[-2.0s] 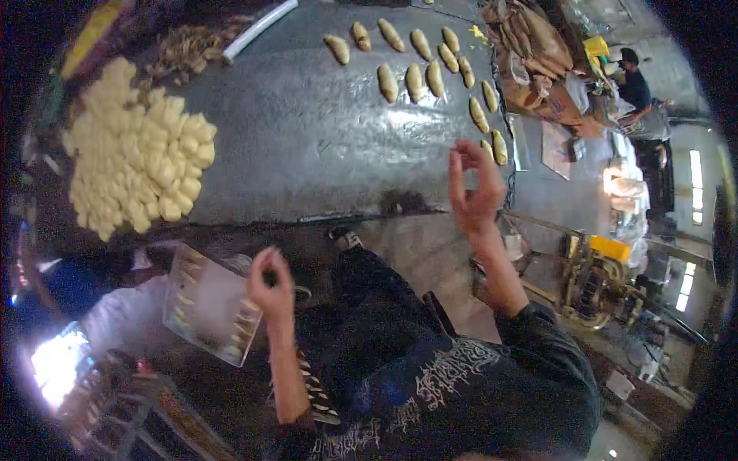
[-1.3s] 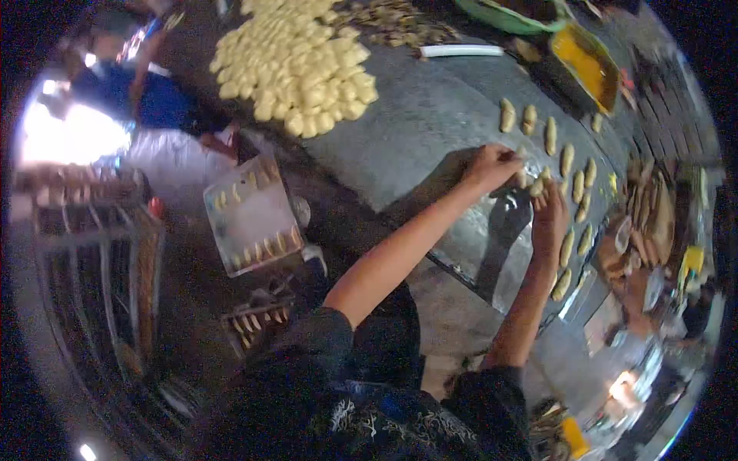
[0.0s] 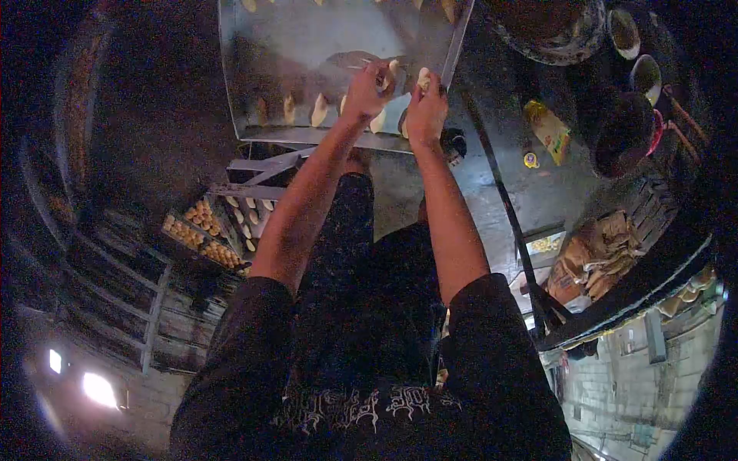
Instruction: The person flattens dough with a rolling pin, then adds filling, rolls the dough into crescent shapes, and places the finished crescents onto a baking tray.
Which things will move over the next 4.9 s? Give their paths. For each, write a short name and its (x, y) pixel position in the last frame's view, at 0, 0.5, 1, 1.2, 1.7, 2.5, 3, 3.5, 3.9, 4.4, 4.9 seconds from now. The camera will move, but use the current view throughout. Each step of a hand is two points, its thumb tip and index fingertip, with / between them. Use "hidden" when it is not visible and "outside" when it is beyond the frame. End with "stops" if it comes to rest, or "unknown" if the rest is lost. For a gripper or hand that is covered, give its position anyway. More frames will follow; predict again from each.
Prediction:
dough crescent: (620, 336) (620, 336) (620, 336) (620, 336) (620, 331) (549, 331) (318, 76) (322, 62) (321, 65) stops
dough crescent: (593, 336) (593, 336) (593, 336) (593, 336) (597, 335) (561, 331) (363, 84) (351, 62) (351, 67) stops
left hand: (395, 84)/(389, 66) (389, 89)/(383, 69) (456, 184)/(464, 169) (564, 344)/(568, 342) (614, 337)/(623, 328) (542, 346)/(549, 319) (321, 83)/(311, 76) (325, 74)/(316, 61) (326, 78)/(317, 60) (315, 90)/(298, 75) (440, 243)/(450, 236)
right hand: (416, 84)/(429, 71) (431, 93)/(435, 79) (533, 320)/(548, 318) (569, 376)/(576, 377) (596, 343)/(596, 342) (561, 353)/(568, 337) (351, 88)/(368, 82) (341, 69)/(351, 66) (348, 69)/(360, 66) (339, 103)/(366, 79) (541, 344)/(554, 347)

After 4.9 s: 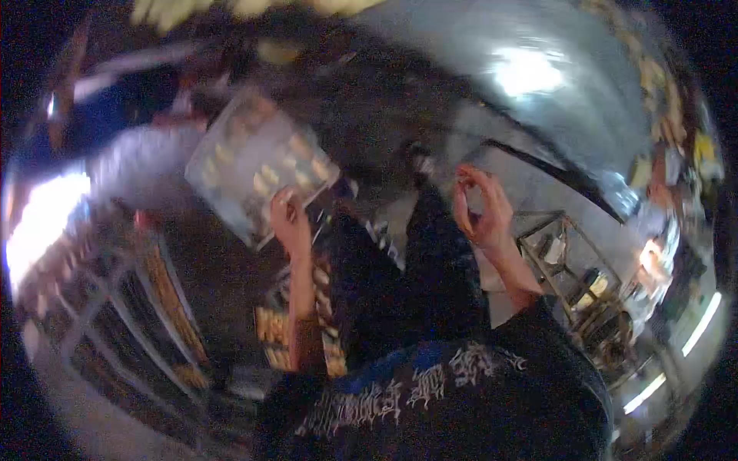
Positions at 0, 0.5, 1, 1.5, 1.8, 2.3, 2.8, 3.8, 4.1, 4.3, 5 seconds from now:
dough crescent: (636, 175) (636, 175) (639, 169) (451, 150) (248, 215) (237, 207) (241, 205) hidden hidden hidden (241, 210)
dough crescent: (646, 173) (646, 173) (639, 167) (541, 147) (291, 199) (244, 197) (247, 198) hidden hidden hidden (249, 199)
dough crescent: (634, 49) (634, 49) (634, 49) (634, 49) (634, 49) (634, 49) (634, 49) (634, 49) (634, 49) (634, 49) (657, 65)
left hand: (290, 201)/(284, 193) (639, 213)/(638, 192) (644, 185)/(639, 169) (449, 173)/(431, 139) (249, 221)/(242, 218) (238, 211)/(232, 210) (243, 212)/(235, 213) (364, 131)/(366, 118) (634, 95)/(635, 82) (642, 52)/(631, 28) unknown
right hand: (456, 185)/(462, 167) (661, 199)/(665, 196) (642, 169)/(637, 174) (547, 157)/(538, 135) (288, 206)/(293, 196) (240, 204)/(246, 197) (247, 200)/(249, 198) (605, 159)/(606, 144) (681, 136)/(681, 132) (666, 100)/(669, 97) (666, 87)/(654, 68)

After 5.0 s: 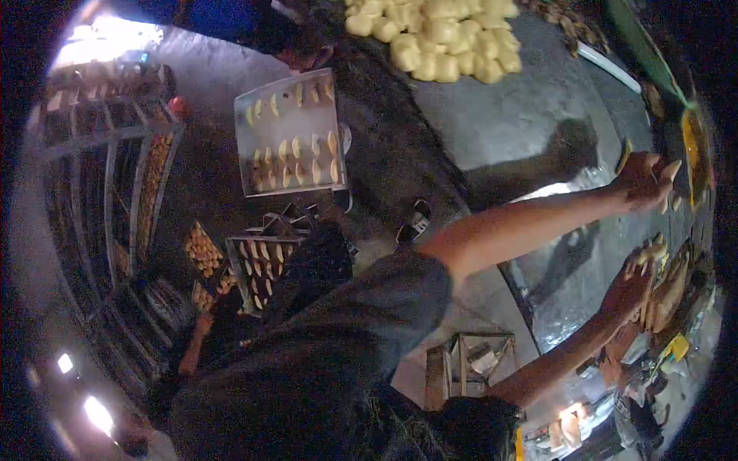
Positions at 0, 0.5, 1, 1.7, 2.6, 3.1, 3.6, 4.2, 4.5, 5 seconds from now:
dough crescent: (669, 175) (282, 116) (316, 112) (320, 118) stops
dough crescent: (655, 249) (317, 123) (328, 112) (334, 115) stops
dough crescent: hidden hidden hidden hidden (624, 146) (616, 164) (282, 139) (285, 122) (289, 127) (293, 127)
dough crescent: hidden hidden hidden hidden (647, 249) (645, 245) (305, 131) (301, 117) stops
left hand: (673, 185)/(660, 188) (285, 125)/(284, 121) (315, 118)/(313, 117) (306, 144)/(303, 137) (629, 168)/(625, 137) (611, 176)/(612, 148) (276, 143)/(273, 138) (280, 122)/(276, 119) (284, 128)/(280, 125) (284, 128)/(278, 122)
right hand: (650, 271)/(652, 251) (309, 128)/(320, 120) (321, 119)/(326, 108) (331, 173)/(335, 155) (647, 250)/(652, 251) (644, 253)/(647, 234) (293, 136)/(305, 130) (293, 119)/(300, 111) (295, 120)/(301, 113) (294, 128)/(306, 111)

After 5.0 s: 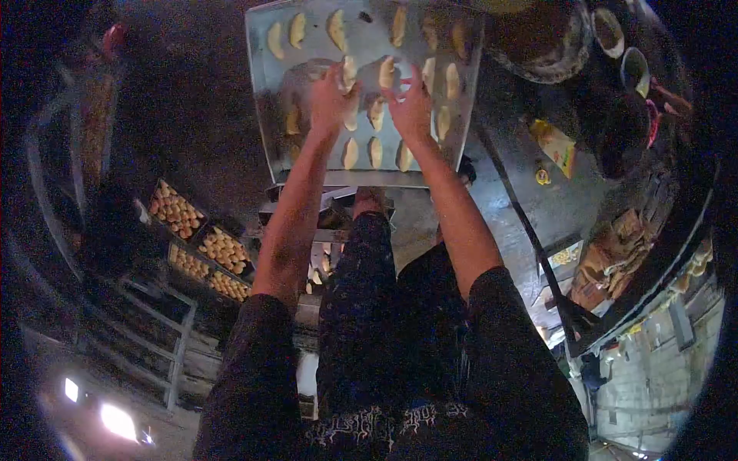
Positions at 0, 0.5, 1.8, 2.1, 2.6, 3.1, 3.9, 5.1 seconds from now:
dough crescent: hidden hidden (668, 333) (600, 319) (279, 88) (278, 78) hidden hidden
dough crescent: hidden hidden (641, 330) (619, 332) (337, 92) (313, 71) (310, 79) (310, 79)
left hand: (359, 83)/(342, 67) (347, 174)/(339, 166) (666, 334)/(669, 324) (591, 339)/(602, 312) (279, 95)/(274, 89) (277, 87)/(271, 85) (283, 96)/(267, 84) (320, 35)/(306, 19)
right hand: (384, 89)/(414, 65) (494, 232)/(522, 210) (643, 345)/(645, 333) (628, 358)/(629, 341) (319, 95)/(335, 87) (302, 81)/(315, 83) (297, 39)/(314, 34) (345, 28)/(368, 15)

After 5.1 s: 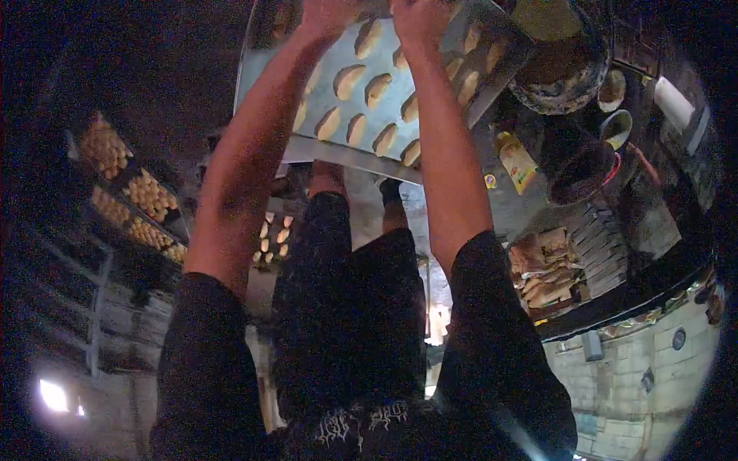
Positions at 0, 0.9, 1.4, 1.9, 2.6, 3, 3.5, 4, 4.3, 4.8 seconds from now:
metal baking tray: (375, 71) (373, 98) (308, 232) (239, 279) (253, 270) stops
left hand: outside (230, 137)/(223, 118) (300, 280)/(299, 277) (278, 299)/(284, 297) (293, 285)/(290, 289) (349, 275)/(338, 272) (548, 326)/(549, 318) (633, 331)/(636, 326) (622, 339)/(624, 334) (561, 368)/(564, 367)
right hand: outside (462, 145)/(464, 146) (421, 207)/(431, 205) (252, 241)/(258, 239) (319, 241)/(318, 232) (503, 381)/(504, 378) (562, 354)/(565, 351) (603, 339)/(605, 332) (634, 317)/(637, 307) (600, 333)/(606, 326)

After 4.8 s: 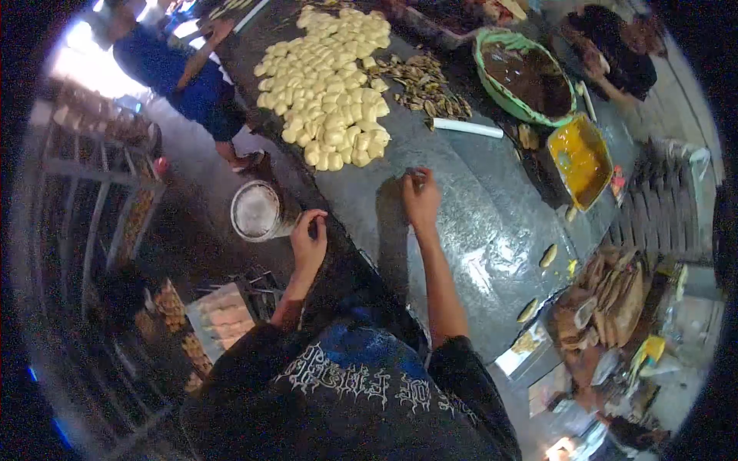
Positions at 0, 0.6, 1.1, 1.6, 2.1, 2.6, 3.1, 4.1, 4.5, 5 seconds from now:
lump of pale dough: hidden (332, 129) (434, 205) (462, 223) stops
lump of pale dough: hidden hidden (332, 130) (321, 144) (480, 266) (506, 251) stops
lump of pale dough: hidden hidden hidden hidden hidden (316, 156) (319, 155) (456, 219) (465, 222) (465, 222)
lump of pale dough: hidden hidden hidden hidden hidden hidden hidden (363, 135) (574, 249) (509, 251)
left hand: (320, 219)/(321, 216) (287, 121)/(289, 119) (331, 112)/(336, 104) (325, 141)/(327, 130) (447, 238)/(454, 220) (321, 180)/(313, 167) (310, 162)/(302, 165) (353, 139)/(367, 143) (399, 184)/(418, 191) (328, 201)/(333, 195)
right hand: (408, 176)/(418, 170) (332, 127)/(328, 117) (425, 143)/(432, 157) (419, 212)/(429, 208) (489, 278)/(509, 262) (465, 253)/(473, 246) (344, 146)/(347, 144) (445, 205)/(477, 197) (559, 245)/(577, 230) (446, 224)/(453, 217)

